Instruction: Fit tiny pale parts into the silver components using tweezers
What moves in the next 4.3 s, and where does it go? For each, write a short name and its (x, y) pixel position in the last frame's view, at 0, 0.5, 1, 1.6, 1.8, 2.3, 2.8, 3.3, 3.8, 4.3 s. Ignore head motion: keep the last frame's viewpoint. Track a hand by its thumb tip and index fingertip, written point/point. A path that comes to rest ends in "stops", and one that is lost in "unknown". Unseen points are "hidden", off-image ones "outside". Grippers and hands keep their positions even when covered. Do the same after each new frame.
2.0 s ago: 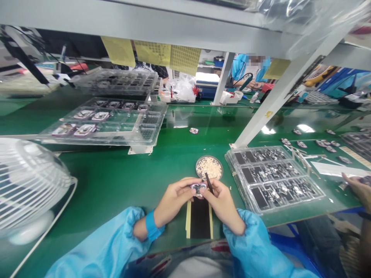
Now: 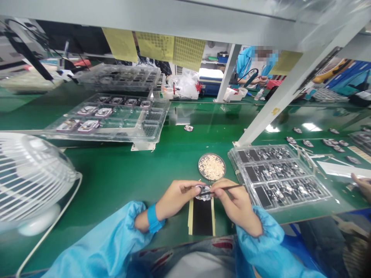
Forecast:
black tweezers: (221, 189) (217, 186) (218, 182) (232, 207) (233, 206) (231, 210) (218, 184) (217, 188) (219, 183) (210, 189)
purple-rimmed silver component: (203, 192) (205, 201) (204, 197) (202, 189) (201, 189) (200, 186) (202, 188) (200, 190) (198, 188) (195, 187)
left hand: (204, 189)/(208, 186) (206, 194)/(211, 193) (204, 193)/(208, 189) (201, 186)/(204, 181) (200, 185)/(204, 181) (199, 184)/(202, 179) (199, 186)/(203, 181) (201, 192)/(205, 187) (197, 188)/(203, 182) (195, 188)/(202, 181)
right hand: (216, 189)/(210, 191) (213, 184)/(210, 191) (213, 179)/(211, 186) (217, 202)/(210, 203) (219, 201)/(212, 201) (217, 206)/(210, 207) (203, 187)/(204, 184) (202, 189)/(205, 191) (210, 181)/(207, 183) (203, 189)/(199, 186)

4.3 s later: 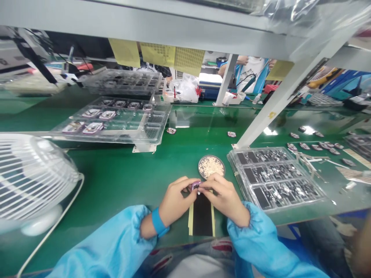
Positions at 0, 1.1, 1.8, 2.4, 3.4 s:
black tweezers: (210, 189) (233, 184) (220, 185) (223, 193) (223, 193)
purple-rimmed silver component: (196, 186) (183, 134) stops
purple-rimmed silver component: (171, 130) (171, 132) (195, 187) stops
left hand: (195, 189)/(202, 182) (178, 137)/(173, 131) (200, 187)/(201, 185) (199, 187)/(201, 185) (198, 181)/(203, 181)
right hand: (203, 189)/(199, 187) (223, 185)/(220, 185) (211, 186)/(211, 186) (212, 192)/(211, 191) (213, 195)/(213, 196)

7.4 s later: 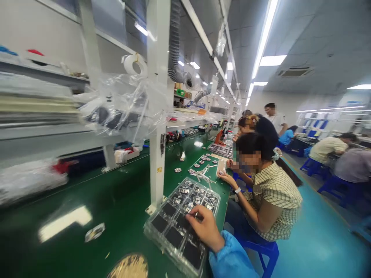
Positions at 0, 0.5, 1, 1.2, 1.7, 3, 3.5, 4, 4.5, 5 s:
small circuit board: (192, 215) outside outside outside outside outside outside outside outside outside
right hand: (188, 216)/(191, 217) outside outside outside outside outside outside outside outside outside

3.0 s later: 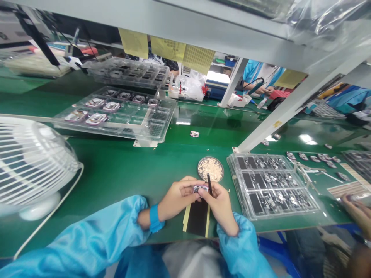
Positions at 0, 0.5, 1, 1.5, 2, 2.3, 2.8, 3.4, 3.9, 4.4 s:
black tweezers: (209, 185) (210, 198) (211, 195) (206, 197) (202, 203) (199, 201) (197, 202) (197, 202) (197, 201) (211, 181)
left hand: (202, 196)/(206, 184) (200, 189)/(202, 179) (202, 197)/(203, 183) (203, 197)/(203, 184) (202, 197)/(202, 180) stops
right hand: (199, 190)/(202, 189) (200, 196)/(202, 185) (206, 193)/(202, 191) (205, 197)/(200, 187) (207, 197)/(201, 190) (205, 196)/(199, 189) (204, 195)/(198, 190) (203, 195)/(199, 190) (203, 194)/(199, 189) (200, 190)/(204, 177)

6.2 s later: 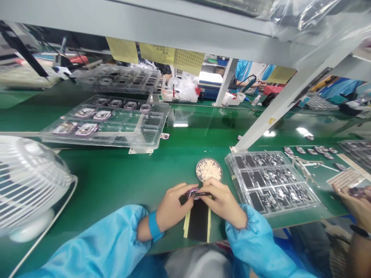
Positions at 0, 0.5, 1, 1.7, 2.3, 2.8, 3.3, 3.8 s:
black tweezers: (203, 194) (223, 173) (232, 183) (220, 187) (231, 193) (224, 196) (225, 195) (225, 201)
purple-rimmed silver component: (194, 192) (186, 157) (184, 142) stops
purple-rimmed silver component: (165, 136) (165, 136) (176, 155) (196, 189) stops
small circuit board: (194, 191) (186, 157) (184, 142) stops
left hand: (192, 195)/(200, 186) (184, 159)/(186, 154) (168, 137)/(161, 134) (195, 198)/(202, 185) (197, 189)/(202, 187) (195, 189)/(202, 186) (197, 188)/(203, 185) (196, 185)/(203, 182)
right hand: (202, 195)/(197, 192) (218, 174)/(215, 171) (225, 185)/(222, 186) (211, 190)/(211, 187) (220, 191)/(220, 191) (212, 193)/(211, 191) (212, 195)/(212, 192) (210, 201)/(208, 198)

